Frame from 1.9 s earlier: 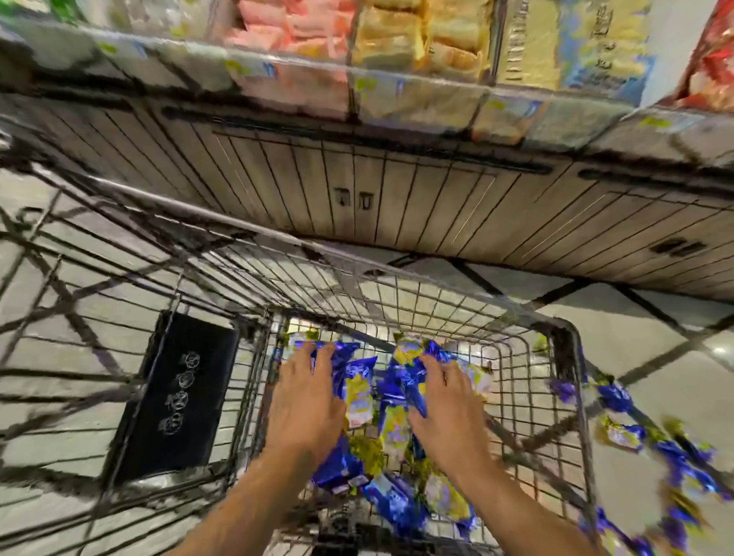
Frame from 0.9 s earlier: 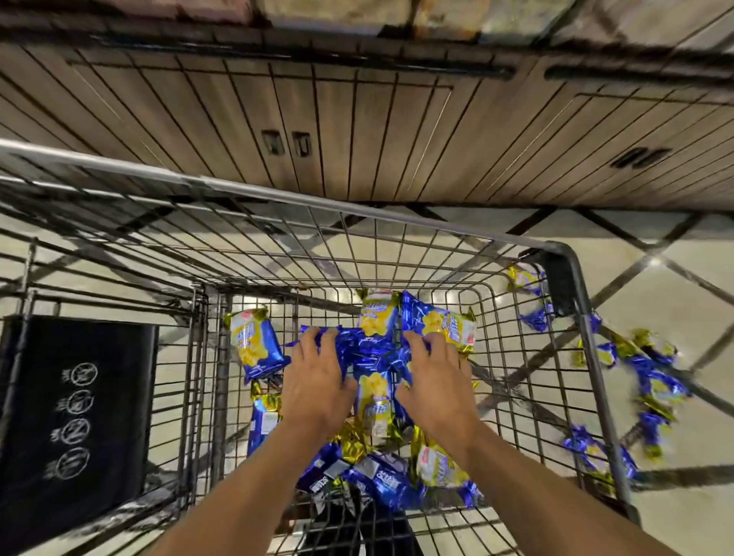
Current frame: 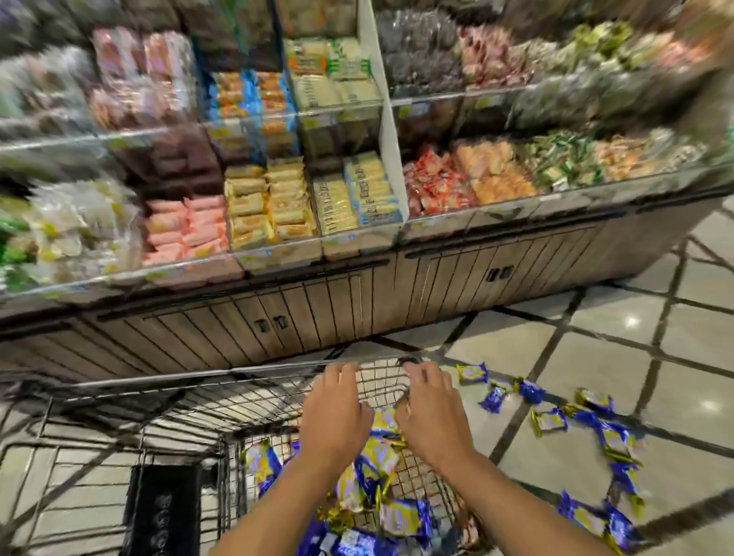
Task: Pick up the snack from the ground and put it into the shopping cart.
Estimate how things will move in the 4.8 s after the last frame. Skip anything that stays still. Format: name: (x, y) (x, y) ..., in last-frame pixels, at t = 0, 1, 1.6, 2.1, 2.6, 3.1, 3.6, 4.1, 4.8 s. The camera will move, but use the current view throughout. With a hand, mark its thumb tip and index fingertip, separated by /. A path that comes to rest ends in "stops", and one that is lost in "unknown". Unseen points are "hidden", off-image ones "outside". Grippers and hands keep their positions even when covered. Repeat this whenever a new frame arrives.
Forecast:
blue and gold snack packet: (549, 421) (549, 421) (549, 421) (556, 422) (551, 432) (533, 455) (537, 441) (610, 386) (420, 467)
blue and gold snack packet: (580, 516) (580, 516) (580, 516) (573, 516) (567, 508) (558, 494) (576, 470) (665, 404) (505, 425)
left hand: (363, 401)/(357, 365) (674, 387)/(665, 355) (591, 447)/(586, 428) (562, 434)/(560, 416) (557, 443)/(556, 428) (540, 469)/(539, 442) (543, 450)/(544, 427) (631, 404)/(617, 364) (455, 485)/(407, 450)
right hand: (400, 402)/(405, 360) outside (623, 497)/(621, 476) (564, 512)/(565, 488) (569, 484)/(559, 468) (549, 490)/(553, 469) (574, 473)/(574, 454) (664, 409)/(665, 382) (504, 440)/(494, 391)

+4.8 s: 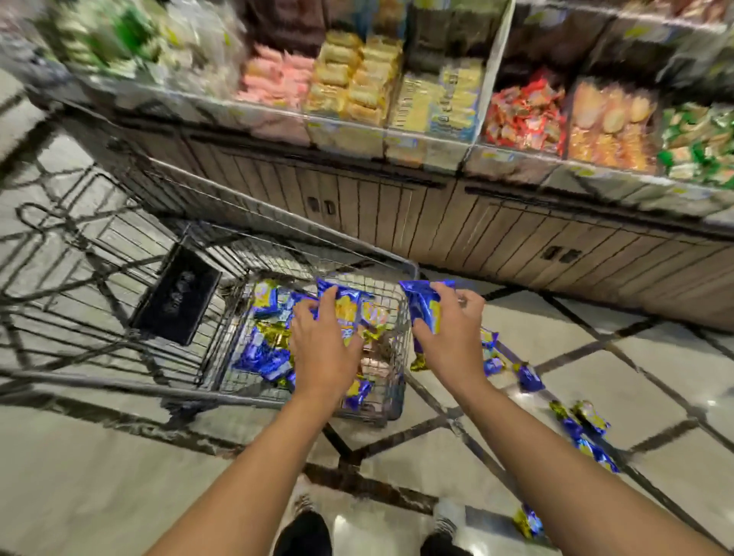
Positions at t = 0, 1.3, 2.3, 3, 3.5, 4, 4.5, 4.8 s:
blue and gold snack packet: (342, 312) (246, 325) hidden hidden hidden hidden hidden hidden
blue and gold snack packet: (425, 314) (301, 326) hidden hidden hidden hidden hidden hidden
blue and gold snack packet: (575, 498) (575, 498) (575, 498) (575, 498) (575, 498) (575, 498) (574, 488) (600, 495)
left hand: (357, 329)/(332, 286) (260, 338)/(244, 318) (360, 287)/(371, 256) (628, 430)/(650, 394) outside (616, 476)/(612, 457) (590, 468)/(593, 451) (593, 463)/(603, 450)
right hand: (417, 323)/(432, 285) (288, 341)/(306, 320) (408, 317)/(437, 287) (695, 519)/(733, 502) outside (612, 514)/(632, 505) (569, 504)/(584, 487) (594, 505)/(612, 494)

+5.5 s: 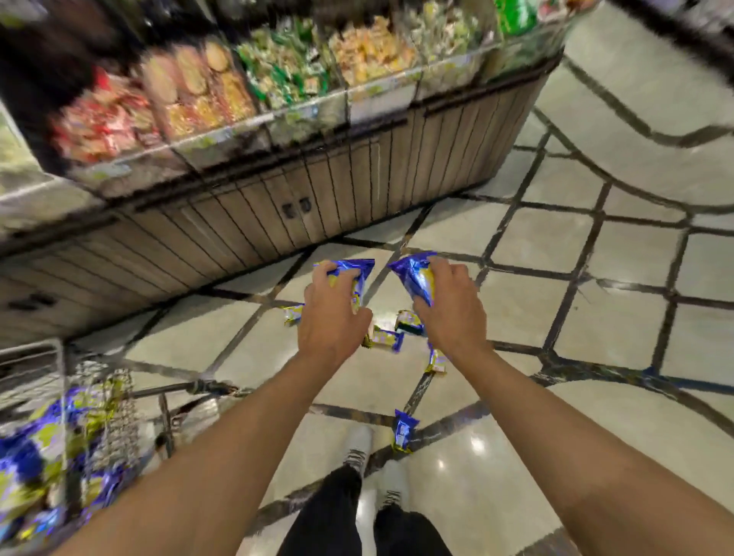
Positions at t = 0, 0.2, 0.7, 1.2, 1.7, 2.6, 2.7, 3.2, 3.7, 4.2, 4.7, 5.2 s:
blue and gold snack packet: (352, 287) (290, 315) (13, 504) outside outside outside outside outside hidden hidden hidden hidden
blue and gold snack packet: (417, 281) (368, 281) (135, 390) outside outside (8, 429) (27, 427) (25, 427) hidden hidden hidden hidden
left hand: (362, 310)/(355, 273) (302, 335)/(286, 298) (12, 547)/outside outside outside outside outside outside outside (34, 486)/(31, 428) (302, 400)/(305, 356) (386, 357)/(389, 335)
right hand: (419, 298)/(431, 261) (366, 307)/(371, 266) (96, 448)/(81, 391) outside outside outside outside outside outside (104, 478)/(123, 431) (364, 425)/(389, 394) (419, 404)/(430, 389)

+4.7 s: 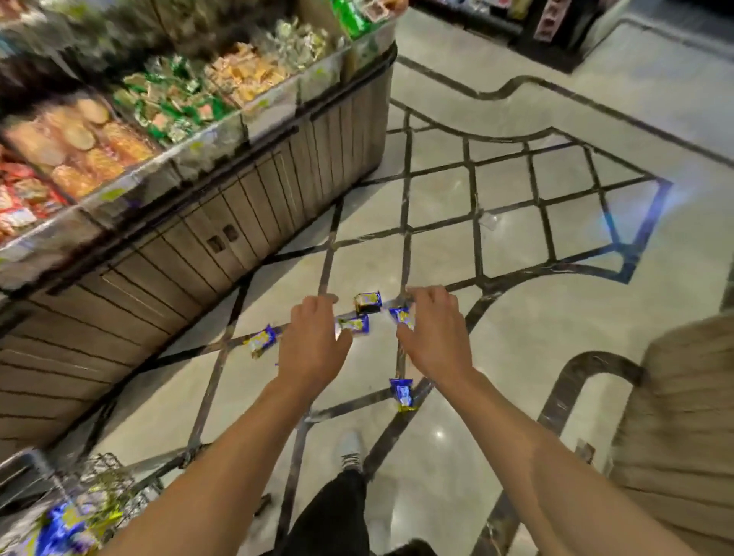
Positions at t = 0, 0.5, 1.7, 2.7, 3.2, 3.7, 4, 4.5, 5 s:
blue and gold snack packet: (353, 324) (353, 324) (358, 326) (341, 312) (254, 327) outside outside outside outside
blue and gold snack packet: (403, 393) (403, 393) (393, 352) (372, 311) (310, 290) (42, 540) outside outside outside
left hand: (346, 328)/(334, 296) (377, 313)/(371, 296) (369, 338)/(372, 320) (347, 317)/(345, 296) (264, 328)/(232, 296) outside outside outside outside
right hand: (401, 321)/(409, 293) (417, 340)/(420, 325) (392, 361)/(395, 343) (373, 320)/(375, 301) (313, 301)/(308, 267) outside/(9, 515) outside outside outside

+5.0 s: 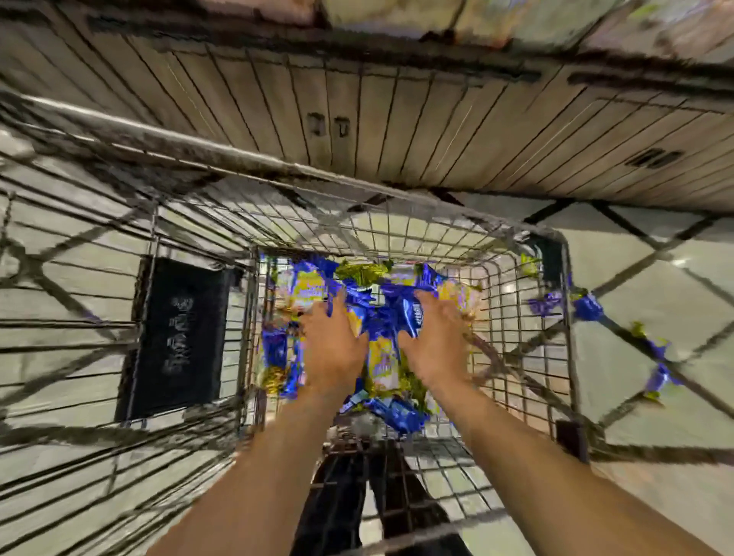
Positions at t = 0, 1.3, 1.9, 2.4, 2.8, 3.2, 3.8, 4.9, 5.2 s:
blue and gold snack packet: (546, 304) (546, 304) (546, 304) (547, 303) (547, 302) (548, 301) (592, 277) outside outside
blue and gold snack packet: (586, 305) (586, 305) (586, 305) (586, 305) (586, 305) (579, 304) (620, 285) outside outside
left hand: (368, 330)/(337, 288) (729, 436)/outside outside outside (608, 301)/(605, 281) (556, 312)/(565, 291) (602, 290)/(609, 265) outside outside
right hand: (400, 330)/(417, 291) outside outside outside (643, 309)/(647, 293) (582, 314)/(589, 291) (629, 296)/(630, 272) outside outside

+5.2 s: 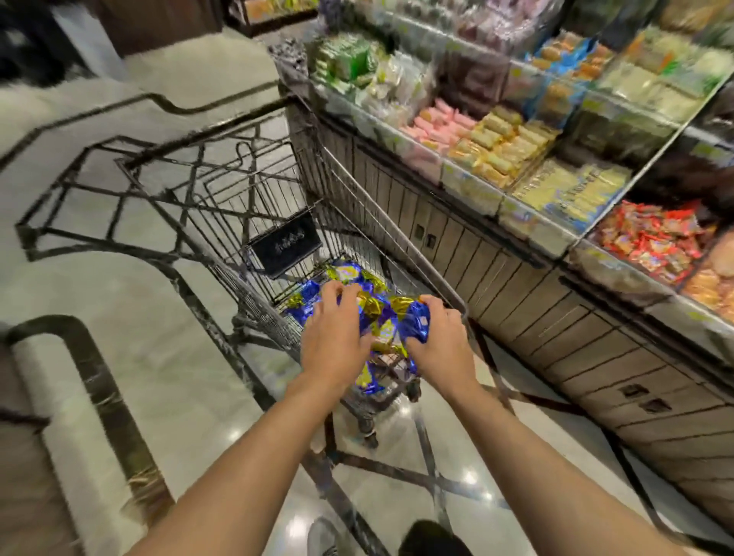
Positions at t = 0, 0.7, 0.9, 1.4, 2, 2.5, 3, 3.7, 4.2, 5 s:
blue and gold snack packet: (359, 311) (333, 249) (344, 254) (362, 296) hidden hidden hidden hidden hidden hidden
blue and gold snack packet: (413, 319) (380, 261) (386, 270) (393, 313) (400, 303) hidden hidden hidden hidden hidden
left hand: (373, 332)/(356, 286) (341, 255)/(335, 225) (350, 260)/(346, 236) (366, 300)/(366, 280) (365, 287)/(369, 268) (446, 317)/(466, 298) outside outside outside outside
right hand: (408, 342)/(420, 302) (372, 276)/(388, 247) (377, 279)/(397, 257) (383, 318)/(405, 307) (389, 304)/(414, 301) (473, 329)/(508, 322) outside outside outside outside

